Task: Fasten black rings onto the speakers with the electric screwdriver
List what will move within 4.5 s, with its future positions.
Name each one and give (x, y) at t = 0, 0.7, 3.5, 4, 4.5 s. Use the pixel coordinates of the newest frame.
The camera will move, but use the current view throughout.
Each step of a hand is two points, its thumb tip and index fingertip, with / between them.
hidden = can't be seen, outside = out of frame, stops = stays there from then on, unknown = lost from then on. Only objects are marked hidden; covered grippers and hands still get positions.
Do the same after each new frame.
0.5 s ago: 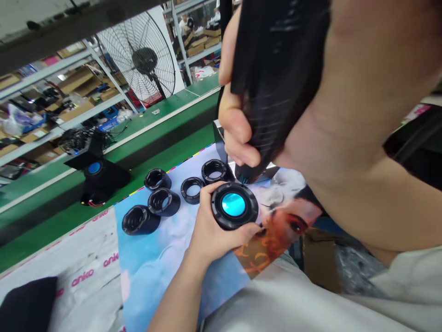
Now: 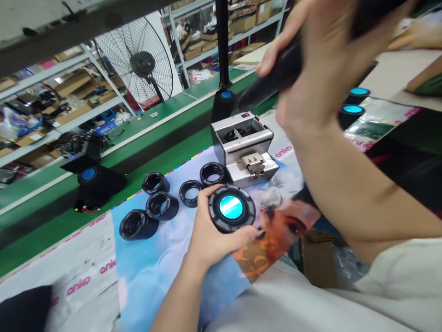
black electric screwdriver: (304, 55) (285, 102) hidden hidden (303, 84)

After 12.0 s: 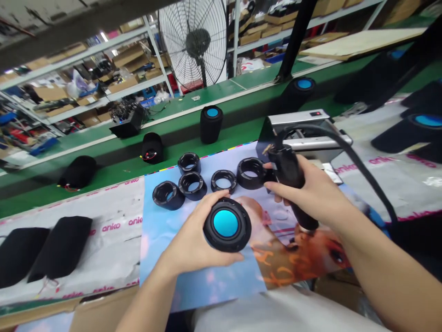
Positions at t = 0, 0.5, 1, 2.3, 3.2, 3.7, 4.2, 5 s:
black electric screwdriver: (293, 184) (313, 180) (260, 171) (252, 168) (273, 197) (265, 208) (268, 202) (271, 207)
black speaker with blue center: (227, 225) (229, 224) (236, 223) (232, 223) (236, 217) stops
black plastic ring: (251, 170) (251, 170) (247, 172) (245, 171) (237, 216) (234, 214) stops
left hand: (248, 264)/(227, 190) (250, 257)/(225, 191) (263, 261)/(216, 187) (263, 265)/(218, 188) (267, 255)/(211, 180) (265, 252)/(213, 179) (266, 255)/(215, 178) (263, 254)/(216, 181)
right hand: (265, 182)/(271, 166) (280, 174)/(287, 165) (259, 182)/(259, 170) (252, 175)/(253, 163) (270, 230)/(238, 187) (250, 235)/(239, 186) (248, 235)/(248, 202) (245, 230)/(238, 192)

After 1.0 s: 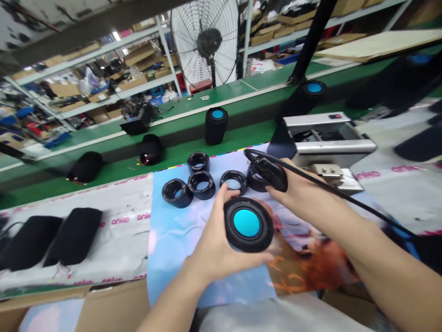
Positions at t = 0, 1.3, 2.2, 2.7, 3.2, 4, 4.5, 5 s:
black electric screwdriver: (271, 173) (263, 170) (289, 200) (280, 210) (282, 205) (285, 210) (276, 196) outside
black speaker with blue center: (247, 224) (243, 224) (248, 218) (247, 218) (247, 218) (248, 219) (246, 217) (280, 209)
black plastic ring: (258, 173) (256, 173) (251, 217) (247, 215) (247, 215) (245, 218) (244, 215) (286, 206)
left hand: (275, 264)/(227, 187) (276, 268)/(228, 188) (281, 258)/(222, 180) (279, 255)/(224, 179) (280, 258)/(227, 178) (275, 257)/(228, 181) (288, 264)/(234, 187) (314, 238)/(273, 183)
right hand: (270, 184)/(270, 172) (263, 177)/(264, 165) (285, 233)/(251, 188) (263, 237)/(251, 187) (261, 236)/(260, 204) (257, 232)/(249, 194) (258, 227)/(250, 196) unknown

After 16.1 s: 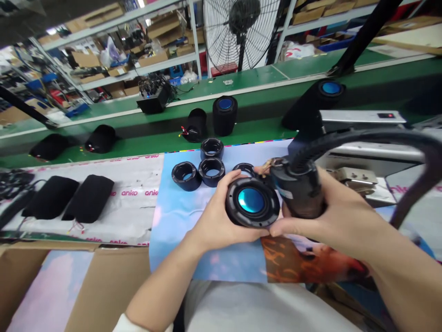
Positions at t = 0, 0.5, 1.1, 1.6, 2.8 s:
black electric screwdriver: (298, 189) (299, 193) (288, 187) (286, 196) hidden
black speaker with blue center: (252, 203) (252, 203) (250, 204) (253, 206) (323, 216)
black plastic ring: (252, 200) (254, 202) (253, 201) (250, 204) (275, 217)
left hand: (279, 241)/(243, 170) (276, 243)/(239, 172) (284, 256)/(244, 174) (289, 253)/(246, 176) (362, 265)/(323, 185)
right hand: (252, 202)/(258, 167) (260, 217)/(265, 178) (261, 217)/(260, 180) (270, 216)/(268, 187) unknown

